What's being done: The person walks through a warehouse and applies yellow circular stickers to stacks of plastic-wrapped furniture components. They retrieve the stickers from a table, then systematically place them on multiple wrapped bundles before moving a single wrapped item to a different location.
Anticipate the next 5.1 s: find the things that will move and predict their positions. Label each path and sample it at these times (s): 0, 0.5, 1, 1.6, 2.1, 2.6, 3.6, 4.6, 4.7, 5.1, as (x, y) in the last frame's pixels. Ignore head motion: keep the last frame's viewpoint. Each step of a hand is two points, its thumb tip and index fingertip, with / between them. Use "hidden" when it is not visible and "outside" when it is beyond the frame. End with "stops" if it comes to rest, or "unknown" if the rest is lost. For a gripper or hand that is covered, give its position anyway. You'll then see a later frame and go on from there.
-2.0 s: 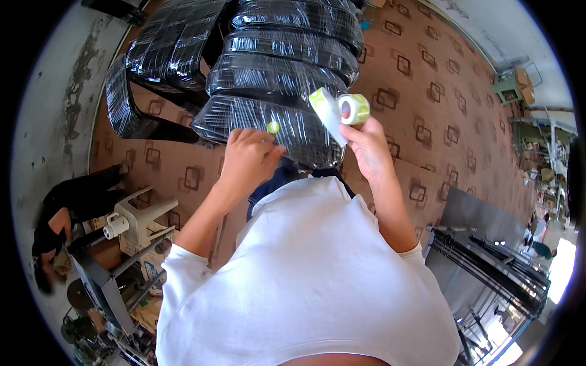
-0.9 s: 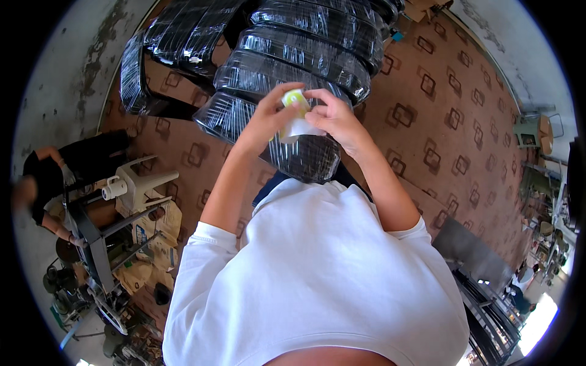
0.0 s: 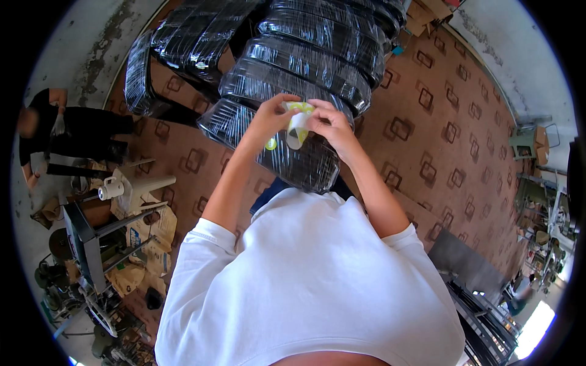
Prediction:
roll of yellow stickers: (298, 111) (297, 125) (309, 103) (322, 104) (338, 120) (365, 120) (427, 89) (384, 51) (381, 47) (370, 36)
round yellow sticker: hidden hidden hidden (311, 110) (304, 99) (299, 92) (338, 119) hidden hidden hidden
left hand: (298, 110)/(299, 100) (287, 109)/(297, 101) (309, 121)/(310, 93) (315, 125)/(310, 107) (317, 121)/(319, 121) (303, 106)/(304, 98) (408, 86)/(407, 87) (379, 59)/(377, 52) (375, 55)/(373, 48) (369, 48)/(369, 42)
right hand: (307, 121)/(306, 122) (302, 119)/(296, 123) (318, 110)/(317, 111) (326, 110)/(331, 105) (332, 124)/(337, 118) (368, 119)/(372, 115) (439, 90)/(431, 76) (382, 44)/(371, 43) (377, 41)/(367, 40) (370, 30)/(359, 28)

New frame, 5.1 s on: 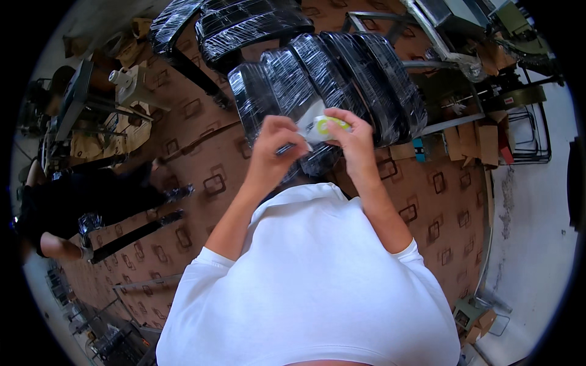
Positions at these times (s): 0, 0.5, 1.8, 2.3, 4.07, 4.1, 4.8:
roll of yellow stickers: (325, 128) (360, 128) (362, 129) (376, 138) (387, 154) stops
left hand: (298, 141)/(298, 135) (263, 116)/(264, 108) (331, 136)/(334, 133) (300, 101)/(298, 96) (339, 90)/(340, 83) (339, 91)/(340, 82) (381, 164)/(387, 144)
right hand: (328, 122)/(324, 114) (362, 127)/(355, 116) (373, 118)/(363, 111) (386, 125)/(374, 119) (396, 147)/(390, 138) (397, 148)/(390, 139) (400, 153)/(406, 135)

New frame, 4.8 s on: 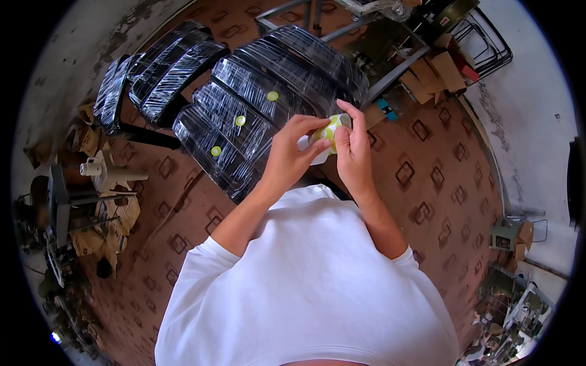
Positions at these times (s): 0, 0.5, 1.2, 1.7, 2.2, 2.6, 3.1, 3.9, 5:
roll of yellow stickers: (334, 131) (324, 154) (367, 80) (366, 68) (372, 67) (373, 72) (374, 64) (248, 206) (111, 176)
round yellow sticker: hidden hidden hidden hidden hidden (339, 60) (324, 48) (324, 48) hidden
left hand: (330, 144)/(327, 123) (321, 160)/(322, 153) (290, 74)/(288, 74) (283, 68)/(273, 48) (368, 68)/(359, 62) (338, 58)/(336, 59) (332, 66)/(329, 69) (264, 211)/(241, 190) (114, 176)/(111, 170)
right hand: (342, 125)/(341, 105) (331, 137)/(320, 134) (366, 66)/(359, 66) (366, 57)/(356, 55) (375, 65)/(364, 52) (374, 75)/(362, 58) (377, 67)/(364, 52) (251, 201)/(227, 184) (111, 173)/(108, 161)

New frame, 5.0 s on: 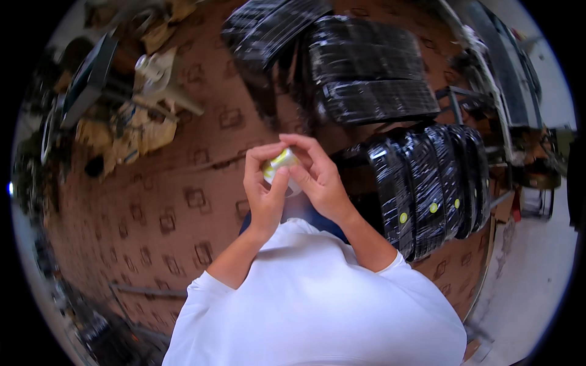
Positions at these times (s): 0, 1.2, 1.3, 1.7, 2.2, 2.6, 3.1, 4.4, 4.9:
roll of yellow stickers: (281, 167) (383, 117) (387, 108) (377, 88) (364, 71) (378, 78) (371, 66) (355, 51) (341, 41)
round yellow sticker: hidden hidden hidden (388, 79) (375, 58) stops
left hand: (284, 169)/(278, 153) (379, 111)/(395, 108) (379, 113)/(394, 108) (377, 92)/(387, 86) (370, 62)/(370, 64) (363, 71)/(366, 69) (368, 67)/(376, 68) (353, 43)/(357, 45) (336, 50)/(348, 37)
right hand: (292, 167)/(286, 139) (384, 125)/(408, 124) (386, 113)/(412, 111) (382, 88)/(397, 83) (367, 71)/(380, 65) (384, 77)/(396, 79) (372, 66)/(387, 65) (358, 54)/(371, 48) (342, 44)/(356, 35)

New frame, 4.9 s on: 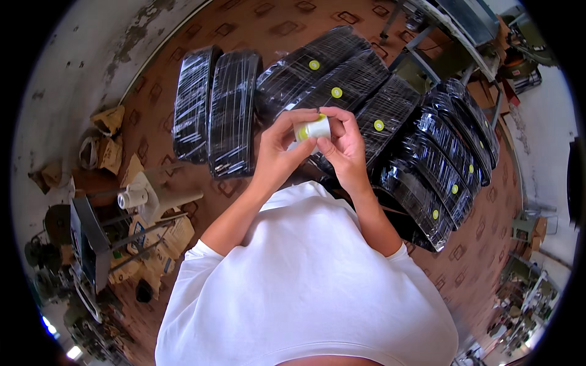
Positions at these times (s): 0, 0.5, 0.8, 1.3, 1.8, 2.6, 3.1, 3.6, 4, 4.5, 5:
roll of yellow stickers: (312, 129) (299, 159) (266, 159) (220, 153) (222, 150) (246, 145) (220, 151) (211, 152) (200, 155) (202, 163) (179, 245)
round yellow sticker: hidden hidden hidden (218, 142) (220, 139) (225, 111) stops
round yellow sticker: hidden hidden hidden hidden hidden hidden (213, 148) (204, 151) (187, 118) (179, 111) (179, 111)
left hand: (314, 142)/(315, 116) (306, 173)/(297, 139) (272, 165)/(268, 145) (219, 144)/(223, 134) (220, 143)/(223, 136) (232, 141)/(240, 131) (224, 171)/(220, 138) (213, 160)/(212, 148) (190, 119)/(190, 118) (186, 157)/(192, 139) (183, 260)/(186, 236)
right hand: (319, 137)/(322, 110) (311, 172)/(314, 133) (272, 168)/(270, 136) (224, 160)/(229, 126) (222, 161)/(227, 127) (247, 161)/(253, 126) (224, 152)/(231, 126) (214, 162)/(216, 134) (204, 163)/(202, 135) (202, 173)/(211, 143) (178, 242)/(164, 226)

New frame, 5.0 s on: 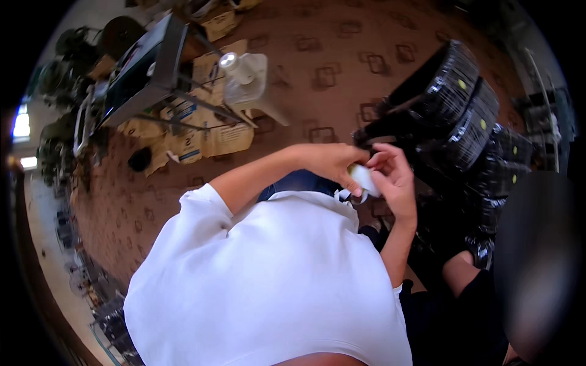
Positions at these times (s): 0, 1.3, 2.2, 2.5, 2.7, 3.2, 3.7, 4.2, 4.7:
roll of yellow stickers: (364, 178) (139, 143) (136, 99) (133, 88) (136, 82) (114, 98) hidden hidden hidden
white backing paper strip: hidden (148, 139) (161, 96) (146, 93) (128, 99) (116, 100) (97, 111) (90, 112) (92, 102)
left hand: (359, 197)/(364, 172) (132, 133)/(141, 134) (137, 88)/(145, 89) (139, 75)/(147, 77) (133, 73)/(143, 73) (109, 98)/(114, 94) (110, 82)/(109, 82) (89, 116)/(98, 106) (84, 99)/(86, 95)
right hand: (373, 176)/(375, 147) (137, 133)/(142, 132) (130, 91)/(135, 90) (126, 78)/(131, 82) (130, 72)/(131, 82) (116, 92)/(118, 96) (95, 90)/(97, 96) (85, 94)/(86, 96) (94, 97)/(99, 94)

